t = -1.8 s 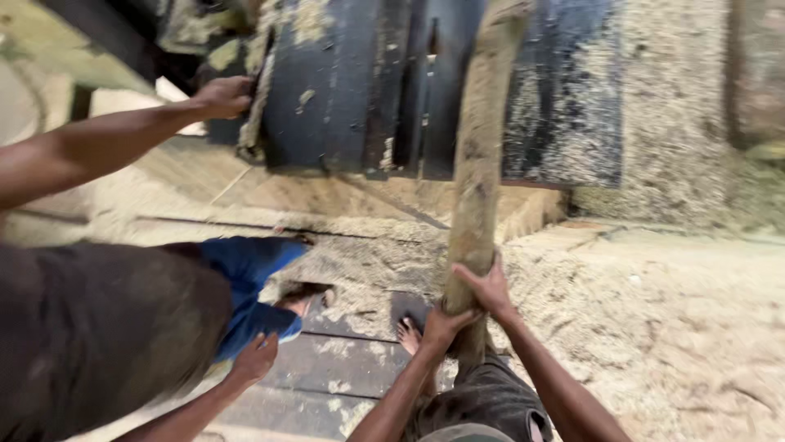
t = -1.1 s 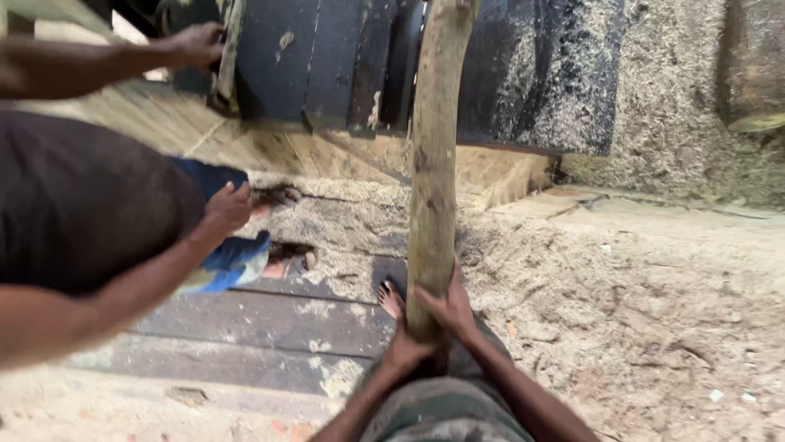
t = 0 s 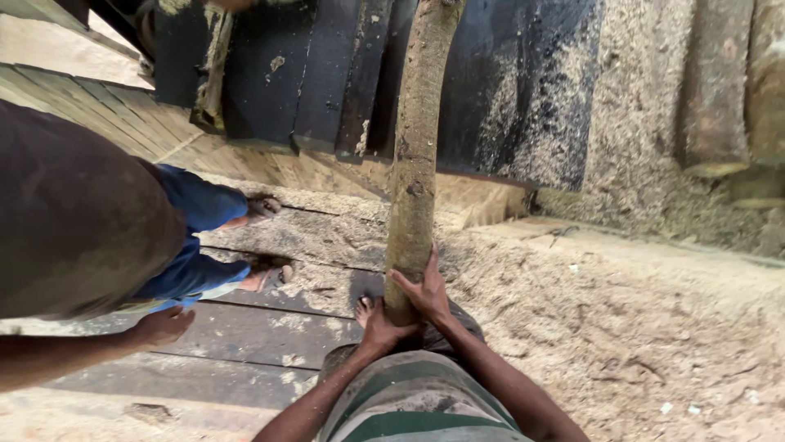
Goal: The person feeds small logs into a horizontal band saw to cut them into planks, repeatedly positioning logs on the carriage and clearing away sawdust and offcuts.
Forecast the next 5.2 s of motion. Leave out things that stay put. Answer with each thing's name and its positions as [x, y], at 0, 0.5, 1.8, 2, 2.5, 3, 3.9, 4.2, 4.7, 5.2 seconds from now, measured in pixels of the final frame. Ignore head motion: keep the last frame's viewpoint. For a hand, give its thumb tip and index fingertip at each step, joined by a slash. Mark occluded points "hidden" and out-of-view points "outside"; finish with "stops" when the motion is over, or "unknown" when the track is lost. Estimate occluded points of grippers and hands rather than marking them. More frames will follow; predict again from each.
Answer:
slim brown log: [416, 153] [469, 56] outside outside outside outside outside outside outside [469, 176]
left hand: [418, 326]/[391, 300] [431, 288]/[397, 260] [442, 111]/[402, 100] [452, 81]/[410, 71] [449, 11]/[409, 25] [357, 286]/[344, 293] [594, 219]/[573, 142] outside [475, 308]/[464, 292] [403, 331]/[372, 303]
right hand: [392, 274]/[432, 239] [404, 231]/[441, 199] [414, 50]/[454, 32] [422, 24]/[459, 10] [450, 31]/[449, 32] outside [514, 136]/[503, 133] [586, 154]/[579, 144] [507, 120]/[541, 104] [407, 243]/[460, 217]

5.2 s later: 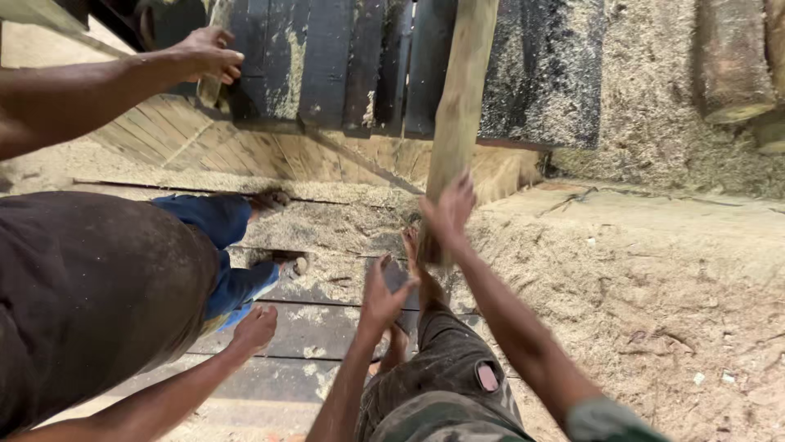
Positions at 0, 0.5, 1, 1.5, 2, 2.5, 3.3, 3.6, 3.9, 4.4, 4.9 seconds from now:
slim brown log: [460, 117] [415, 178] [427, 133] [450, 33] outside outside outside outside outside [406, 116] [354, 263]
left hand: [420, 279]/[389, 256] [417, 371]/[395, 334] [420, 319]/[392, 288] [444, 247]/[409, 208] [454, 140]/[411, 105] [457, 52]/[412, 16] [308, 271]/[304, 282] [306, 307]/[303, 318] [286, 332]/[282, 339] [258, 360]/[249, 349] [339, 423]/[332, 406]
right hand: [419, 196]/[470, 165] [392, 295]/[441, 257] [400, 250]/[444, 217] [413, 180]/[458, 145] [424, 72]/[469, 46] [444, 2]/outside outside outside [459, 51]/[466, 43] [382, 139]/[438, 112] [321, 361]/[374, 324]

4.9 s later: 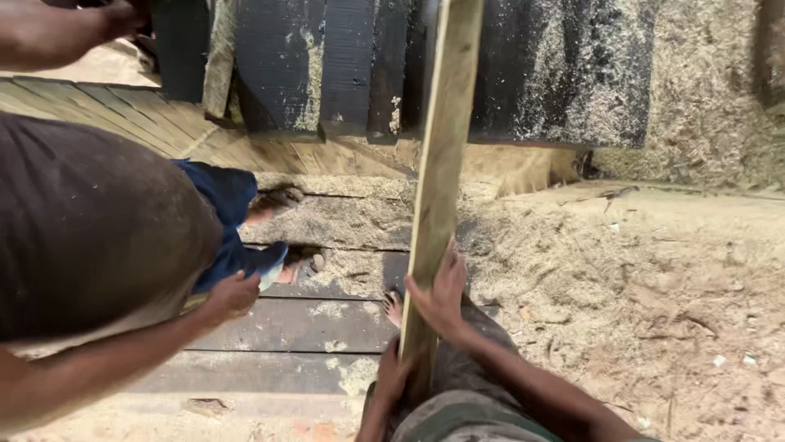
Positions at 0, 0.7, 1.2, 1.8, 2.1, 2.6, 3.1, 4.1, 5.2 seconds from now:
slim brown log: [442, 172] [396, 109] [402, 58] [380, 52] [383, 39] [362, 21] outside outside hidden
left hand: [420, 343]/[409, 332] [384, 291]/[379, 284] [403, 233]/[355, 180] [390, 162]/[343, 107] [389, 132]/[341, 73] [342, 214]/[305, 189] [249, 306]/[240, 298] [370, 233]/[353, 248] [385, 254]/[369, 270]
right hand: [404, 279]/[457, 239] [364, 214]/[418, 179] [357, 184]/[400, 170] [363, 133]/[397, 100] [356, 198]/[386, 156] [364, 122]/[381, 87] [380, 125]/[408, 97] [728, 12]/outside [617, 52]/[702, 34]

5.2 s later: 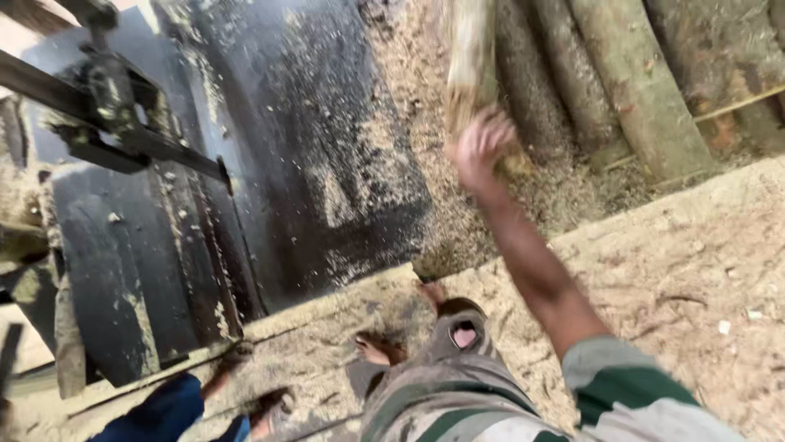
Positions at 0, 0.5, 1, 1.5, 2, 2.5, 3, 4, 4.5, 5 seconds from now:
knotty log with pale mottled bark: [472, 68] [435, 114] [384, 109] [349, 113] [316, 213] [321, 282] [321, 342] [293, 292] [280, 248] [268, 216]
left hand: [353, 382]/[351, 399] [353, 393]/[351, 410] [403, 295]/[388, 290] [460, 247]/[442, 225] [423, 363]/[402, 338] [432, 391]/[405, 369] outside/[448, 438] [436, 407]/[426, 389] [409, 349]/[392, 336] [386, 298]/[377, 294]
right hand: [448, 140]/[498, 102] [479, 210]/[512, 190] [426, 224]/[458, 181] [409, 234]/[431, 185] [372, 332]/[397, 289] [392, 377]/[411, 325] outside/[415, 397] [389, 402]/[401, 348] [360, 351]/[371, 295] [328, 303]/[339, 252]

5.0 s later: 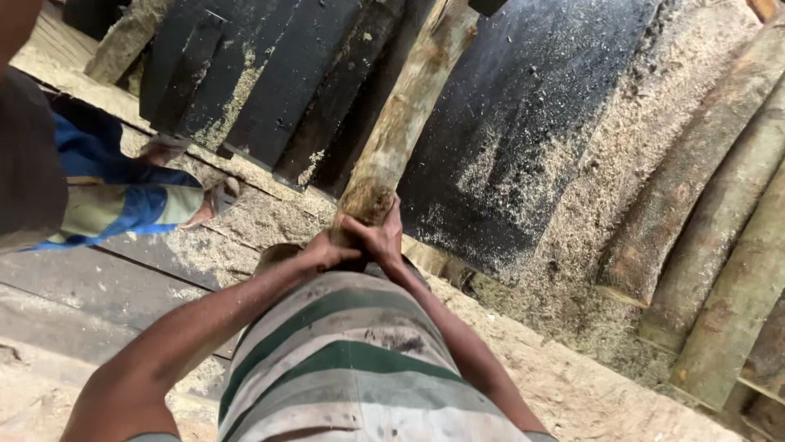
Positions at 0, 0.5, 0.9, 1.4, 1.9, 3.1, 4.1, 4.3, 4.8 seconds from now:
knotty log with pale mottled bark: [407, 117] [420, 83] [429, 60] [432, 73] [442, 55] outside outside [423, 240] [354, 317]
left hand: [361, 259]/[345, 246] [384, 215]/[344, 187] [418, 169]/[368, 142] [437, 129]/[390, 112] [438, 103]/[404, 94] [272, 370]/[259, 373] [331, 320]/[323, 313] [365, 336]/[344, 309] outside/[271, 424]
right hand: [348, 222]/[388, 194] [370, 164]/[404, 142] [394, 117]/[429, 97] [441, 108]/[429, 118] [466, 88]/[449, 88] [534, 238]/[578, 238] [459, 318]/[489, 314] [393, 311]/[422, 297] [305, 425]/[342, 397]

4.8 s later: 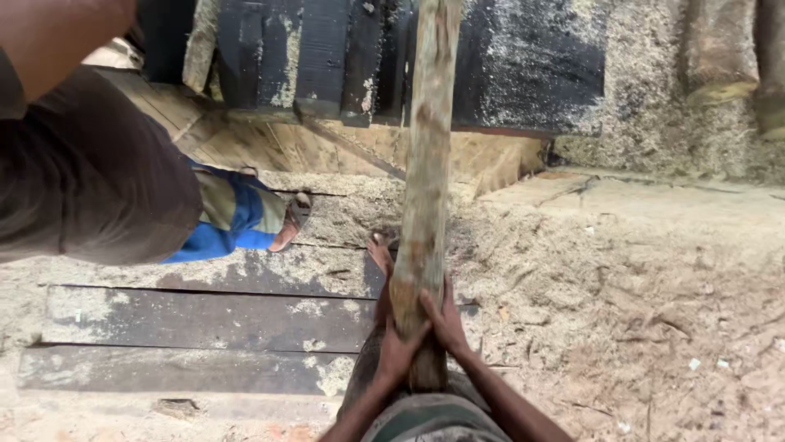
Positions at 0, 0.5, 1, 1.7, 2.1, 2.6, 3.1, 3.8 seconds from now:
knotty log with pale mottled bark: [427, 178] [419, 168] [410, 173] [431, 108] [434, 73] [431, 34] [434, 10] outside
left hand: [430, 326]/[397, 306] [417, 318]/[396, 300] [417, 324]/[391, 307] [439, 243]/[399, 225] [441, 189]/[407, 181] [441, 94]/[405, 94] [434, 17]/[392, 26] [402, 171]/[395, 170]
right hand: [425, 292]/[450, 267] [417, 287]/[439, 264] [414, 290]/[435, 261] [440, 207]/[456, 187] [448, 154]/[461, 137] [446, 66]/[461, 57] [452, 28]/[448, 21] outside

